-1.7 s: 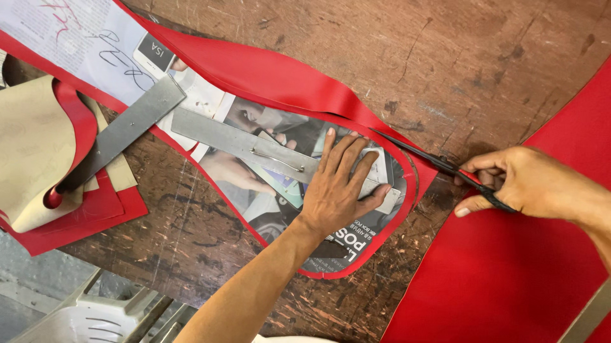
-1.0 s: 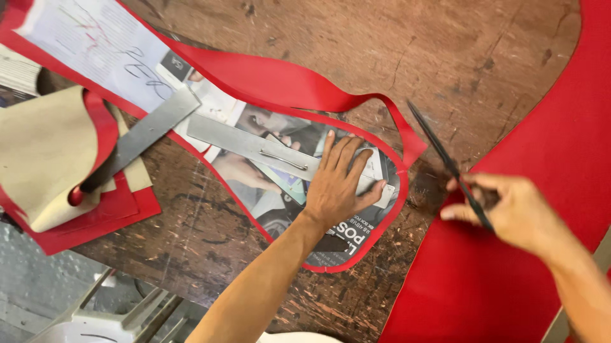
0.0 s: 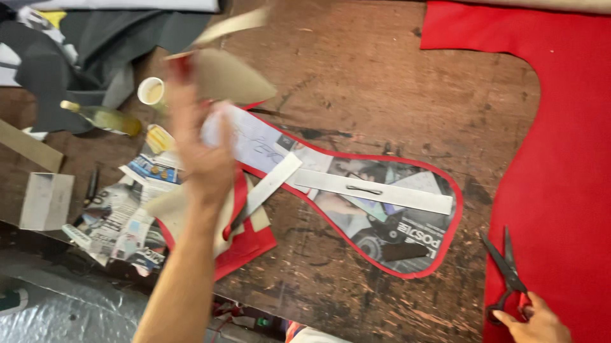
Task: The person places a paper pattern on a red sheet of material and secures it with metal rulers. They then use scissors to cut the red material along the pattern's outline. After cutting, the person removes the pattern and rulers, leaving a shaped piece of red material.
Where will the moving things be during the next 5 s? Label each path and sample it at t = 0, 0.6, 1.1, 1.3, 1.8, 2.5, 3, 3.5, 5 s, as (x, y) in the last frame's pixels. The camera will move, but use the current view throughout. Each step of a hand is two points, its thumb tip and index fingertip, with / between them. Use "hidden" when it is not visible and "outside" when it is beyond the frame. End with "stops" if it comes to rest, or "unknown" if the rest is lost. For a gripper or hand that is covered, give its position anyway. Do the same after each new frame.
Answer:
scissors with red and black handles: (512, 279) (498, 255) stops
metal ruler with wire handle: (370, 191) (380, 182) (369, 180) (382, 184) (442, 106) (446, 89) stops
plain metal ruler: (268, 187) (268, 187) (268, 187) (277, 162) (297, 157) (361, 59) (350, 47) stops
newspaper pattern: (320, 176) (320, 176) (320, 176) (320, 176) (320, 176) (320, 176) (320, 176) (320, 176) (369, 160)
red offcut strip: (218, 67) outside hidden hidden hidden hidden hidden hidden hidden
small dark flat weight: (405, 252) (405, 252) (405, 252) (405, 252) (405, 252) (405, 252) (405, 252) (405, 252) (467, 266)
left hand: (227, 114)/(198, 82) outside (221, 238)/(215, 225) (269, 189)/(259, 168) (286, 171)/(279, 145) (352, 80)/(352, 57) (304, 149)/(290, 128) (331, 162)/(304, 136) (384, 194)/(386, 186)
right hand: (499, 314)/(529, 294) (372, 187)/(375, 169) (366, 186)/(365, 177) (386, 182)/(381, 176) (445, 109)/(442, 104) (482, 210)/(488, 205) (433, 208)/(437, 203) (413, 246)/(418, 236) (449, 269)/(478, 263)

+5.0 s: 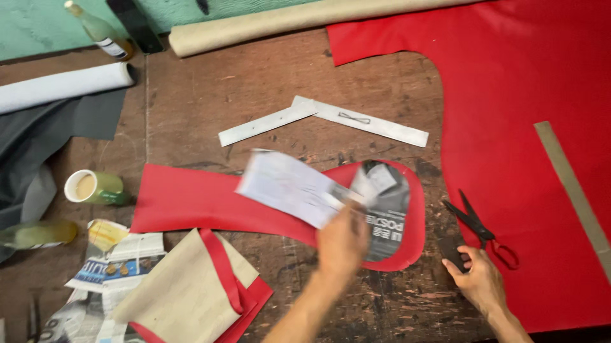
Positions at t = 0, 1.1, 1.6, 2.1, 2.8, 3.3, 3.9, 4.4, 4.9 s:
newspaper pattern: (329, 198) outside outside outside outside outside outside outside outside
left hand: (357, 220)/(355, 212) outside outside unknown
right hand: (442, 265)/(458, 246) outside outside outside outside outside outside outside outside

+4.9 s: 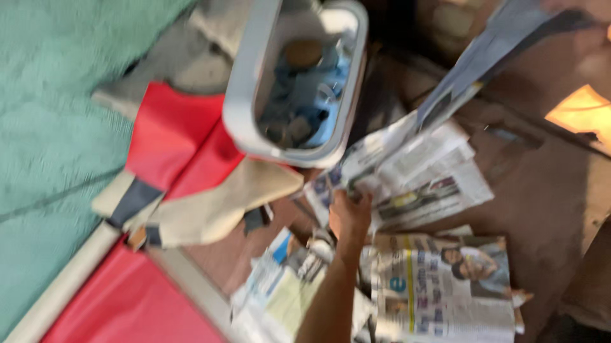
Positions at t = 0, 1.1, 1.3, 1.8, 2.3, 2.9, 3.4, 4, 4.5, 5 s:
newspaper pattern: (463, 81) (455, 107) (427, 133) (391, 172) (389, 182) (373, 190) hidden hidden hidden hidden
left hand: (366, 196)/(346, 196) (342, 192)/(360, 179) (351, 182)/(356, 174) (327, 211)/(318, 206) (325, 213)/(320, 213) (276, 237)/(286, 236) outside outside unknown
right hand: (530, 59)/(526, 34) (512, 98)/(513, 66) (482, 147)/(477, 134) (443, 194)/(415, 173) (407, 204)/(401, 171) (378, 212)/(369, 187) (336, 254)/(322, 239) outside unknown

